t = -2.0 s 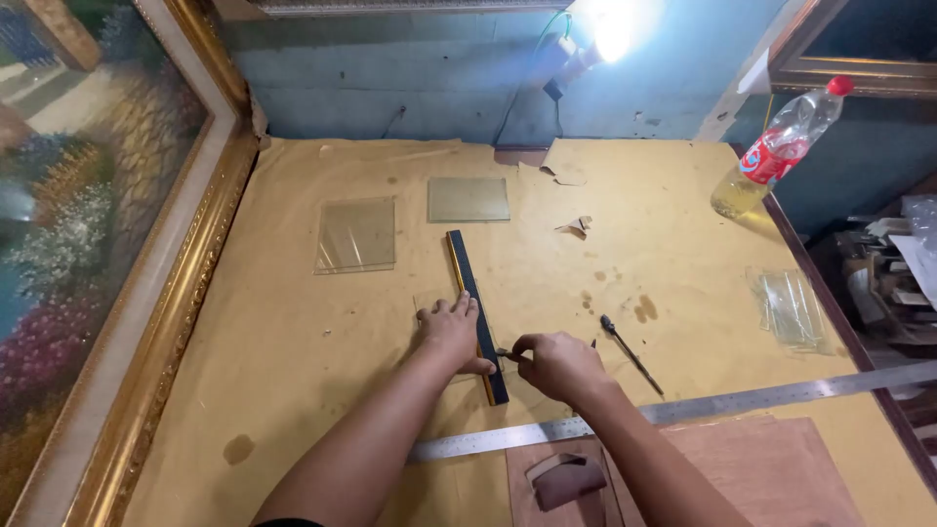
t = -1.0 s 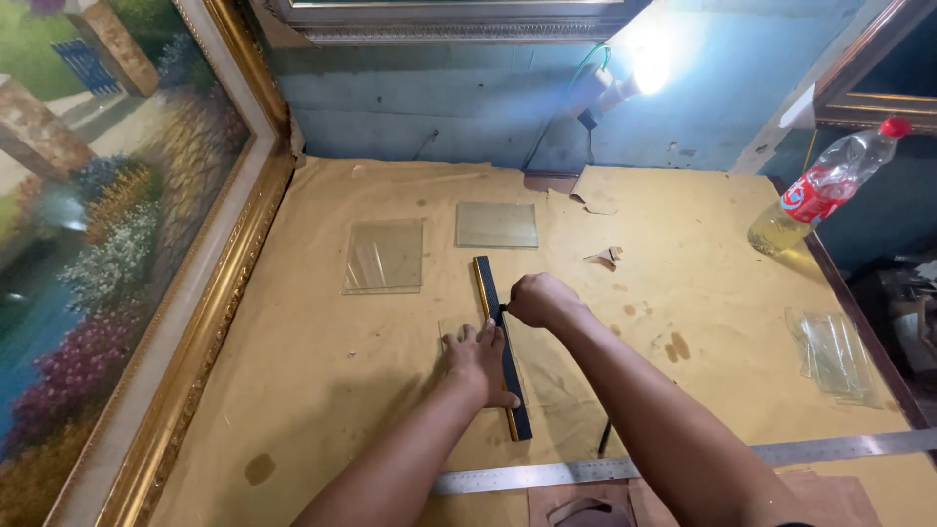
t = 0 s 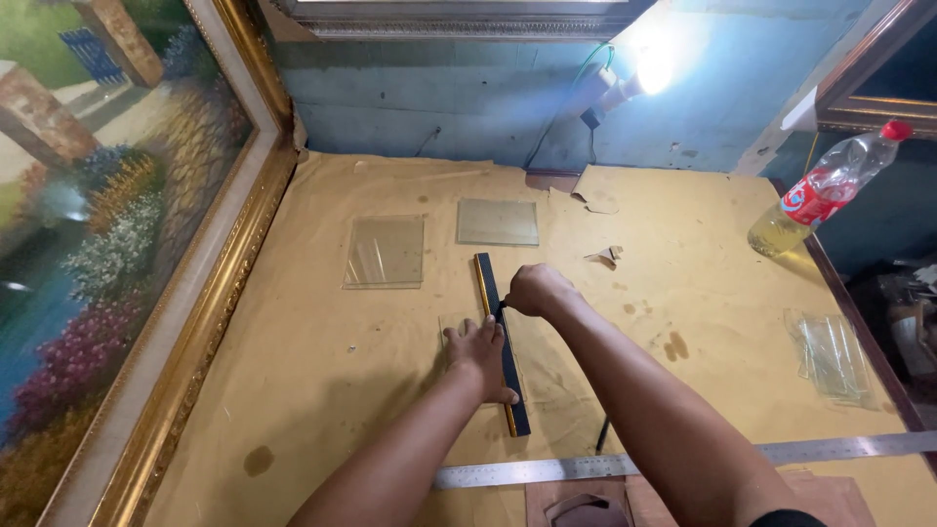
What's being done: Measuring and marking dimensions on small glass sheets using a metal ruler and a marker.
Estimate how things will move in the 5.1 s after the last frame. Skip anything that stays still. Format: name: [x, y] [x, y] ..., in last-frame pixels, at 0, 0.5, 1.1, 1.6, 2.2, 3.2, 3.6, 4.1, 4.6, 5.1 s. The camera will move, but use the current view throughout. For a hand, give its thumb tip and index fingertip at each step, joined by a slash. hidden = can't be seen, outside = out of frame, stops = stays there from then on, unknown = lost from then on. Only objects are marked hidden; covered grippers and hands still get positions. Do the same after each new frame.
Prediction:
black and gold straightedge: [502, 344] [501, 343] [501, 345] [504, 356] [515, 350] [537, 333] stops
glass cutter: [507, 303] [506, 304] [511, 327] [534, 420] [556, 381] [586, 364] stops
left hand: [520, 399]/[497, 328] [520, 400]/[497, 329] [518, 401]/[496, 329] [520, 408]/[500, 338] [477, 395]/[469, 357] [462, 387]/[452, 372] [460, 381]/[451, 364] [453, 380]/[444, 361] stops
right hand: [509, 299]/[521, 298] [508, 300]/[521, 300] [510, 330]/[522, 326] [534, 424]/[543, 420] [537, 417]/[559, 404] [527, 399]/[523, 397] [521, 395]/[521, 391] [517, 392]/[517, 388] [519, 398]/[517, 393] [534, 402]/[528, 401]

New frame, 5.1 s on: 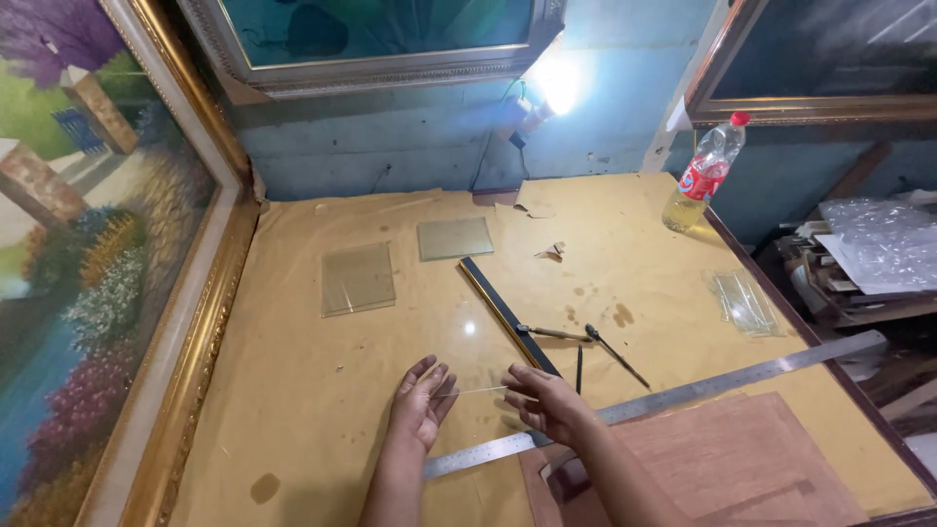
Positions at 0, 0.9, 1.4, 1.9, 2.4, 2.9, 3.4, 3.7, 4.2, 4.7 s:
black and gold straightedge: [509, 318] [460, 342] [449, 347] stops
glass cutter: [555, 334] [555, 334] [555, 334] [509, 338] [475, 348] [448, 315] [447, 317] [447, 317] [454, 334] [502, 400]
left hand: [439, 371]/[433, 360] [459, 378]/[446, 353] [463, 369]/[443, 330] [471, 379]/[443, 333] [470, 379]/[441, 332] [469, 379]/[440, 330] [465, 377]/[438, 331] [466, 377]/[438, 332] stops
right hand: [513, 368]/[508, 372] [477, 409]/[491, 401] [490, 379]/[497, 369] [506, 333]/[510, 337] [475, 348]/[474, 346] [443, 313]/[454, 311] [444, 315]/[452, 309] [440, 315]/[453, 309] [449, 332]/[462, 331] [488, 414]/[510, 408]

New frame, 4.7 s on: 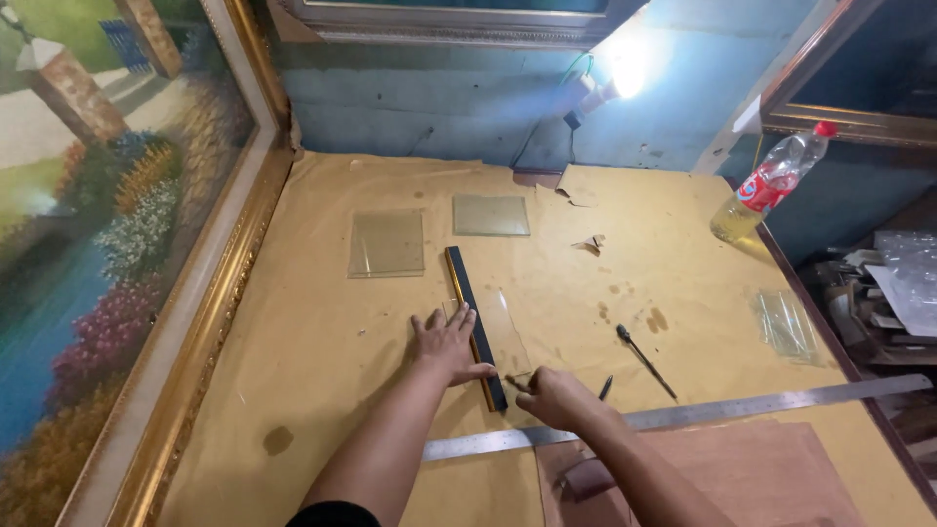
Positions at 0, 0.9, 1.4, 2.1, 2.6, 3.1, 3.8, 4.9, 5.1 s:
black and gold straightedge: [476, 329] [532, 302] stops
glass cutter: [524, 388] [618, 352] stops
small clear glass sheet: [485, 337] [485, 335] [484, 326] [655, 340] [827, 313] [822, 309] [785, 318] stops
left hand: [495, 367]/[472, 315] [473, 359]/[447, 360] [459, 354]/[457, 350] [610, 343]/[606, 350] [724, 350]/[712, 353] [779, 327]/[752, 324] [775, 320]/[752, 316] [693, 288]/[707, 271] [630, 314]/[624, 306]
right hand: [511, 400]/[532, 398] [523, 367]/[535, 343] [526, 357]/[525, 357] [685, 362]/[684, 363] [854, 336]/[860, 339] [851, 331]/[856, 335] [848, 329]/[837, 324] [732, 331]/[709, 321] [669, 338]/[651, 324]

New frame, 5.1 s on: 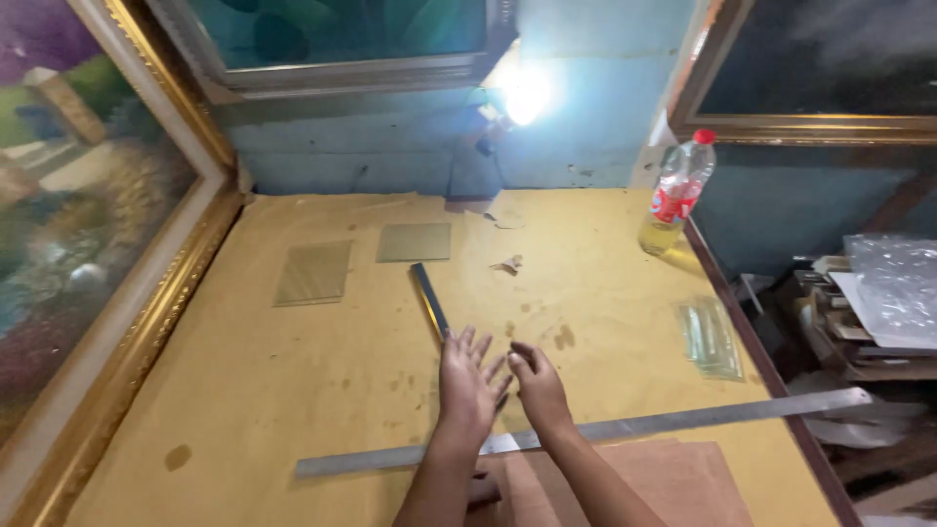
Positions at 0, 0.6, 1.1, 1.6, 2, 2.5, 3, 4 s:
black and gold straightedge: [438, 322] [450, 321] [488, 312] [489, 320] stops
small clear glass sheet: [313, 274] [313, 274] [313, 274] [312, 273] [338, 319] [344, 317] [384, 347] [389, 358]
long metal ruler: [593, 432] [593, 432] [593, 432] [593, 432] [593, 432] [593, 432] [593, 432] [634, 423]
left hand: [448, 333]/[471, 325] [348, 371]/[363, 370] [359, 343]/[367, 343] [324, 300]/[313, 278] [310, 344]/[290, 319] [348, 367]/[329, 348] [391, 383]/[381, 349] [344, 420]/[327, 416]
right hand: [513, 356]/[510, 343] [457, 367]/[466, 357] [469, 343]/[494, 337] [366, 337]/[378, 337] [336, 333]/[355, 323] [361, 352]/[374, 349] [419, 384]/[432, 380] [497, 440]/[492, 444]

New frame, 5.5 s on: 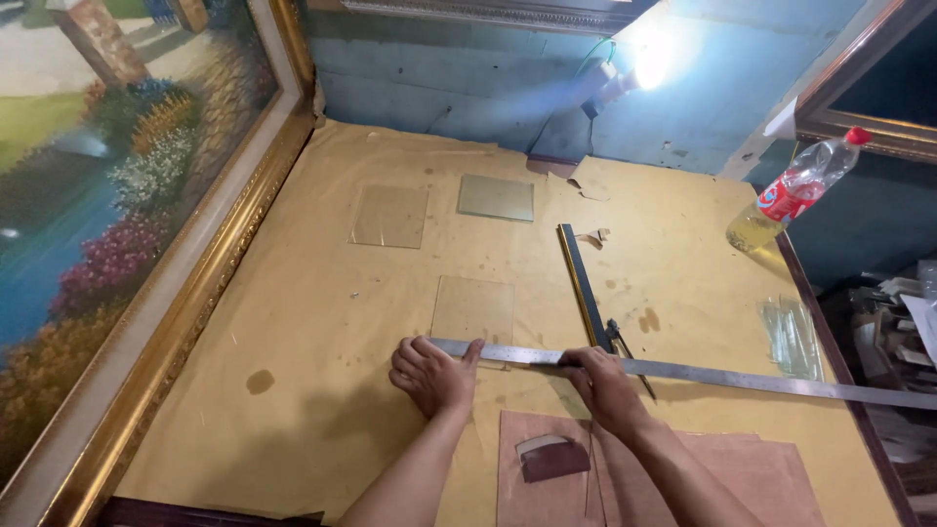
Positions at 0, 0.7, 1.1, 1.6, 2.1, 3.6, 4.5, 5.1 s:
small clear glass sheet: [471, 321] [471, 321] [471, 321] [471, 321] [471, 321] [471, 321] [466, 350] [459, 366]
long metal ruler: [703, 376] [693, 372] [689, 365] [688, 362] [689, 364] [706, 375] [706, 386] [697, 379]
thin black marker: hidden [553, 323] [537, 331] [528, 325] [527, 326] [581, 369] [571, 365] [564, 360]
left hand: [482, 341]/[424, 346] [479, 347]/[427, 340] [479, 345]/[427, 338] [479, 346]/[427, 339] [479, 347]/[427, 338] [478, 347]/[427, 339] [486, 410]/[474, 362] [442, 339]/[411, 330]
right hand: [567, 368]/[563, 359] [536, 319]/[521, 321] [505, 322]/[506, 320] [499, 327]/[502, 333] [501, 326]/[503, 330] [560, 372]/[562, 349] [557, 357]/[547, 344] [552, 361]/[546, 345]

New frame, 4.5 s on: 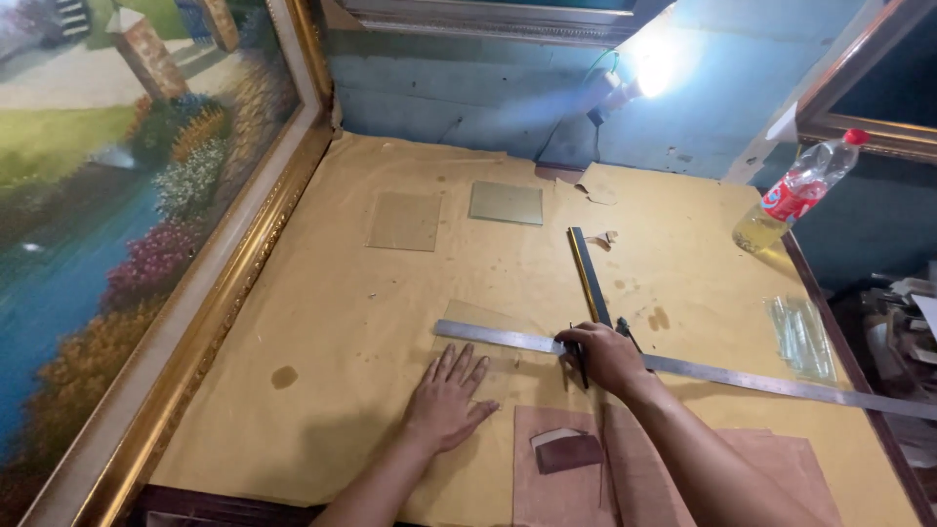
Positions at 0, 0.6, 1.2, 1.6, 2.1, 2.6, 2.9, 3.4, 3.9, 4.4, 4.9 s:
small clear glass sheet: [477, 347] [470, 365] stops
long metal ruler: [712, 375] [703, 369] [691, 360] [687, 359] [687, 357] [689, 358] [691, 358] [701, 369] [713, 394] [715, 408] [696, 409]
thin black marker: [580, 359] [573, 356] [547, 315] [528, 308] [525, 310] [526, 312] [526, 310] [570, 335] [575, 386] [572, 412] [592, 396]
left hand: [498, 400]/[486, 356] [455, 336]/[424, 327] [466, 332]/[424, 329] [466, 333]/[425, 328] [464, 333]/[425, 328] [466, 332]/[426, 330] [467, 333]/[426, 328] [443, 326]/[421, 314] [457, 315]/[449, 300] [472, 322]/[479, 310] [480, 372]/[474, 345]
right hand: [566, 351]/[556, 340] [561, 356]/[556, 340] [528, 307]/[519, 298] [500, 318]/[497, 311] [503, 324]/[501, 318] [505, 325]/[504, 319] [503, 325]/[503, 320] [557, 341]/[559, 322] [559, 389]/[551, 373] [557, 426]/[554, 405] [599, 369]/[596, 342]

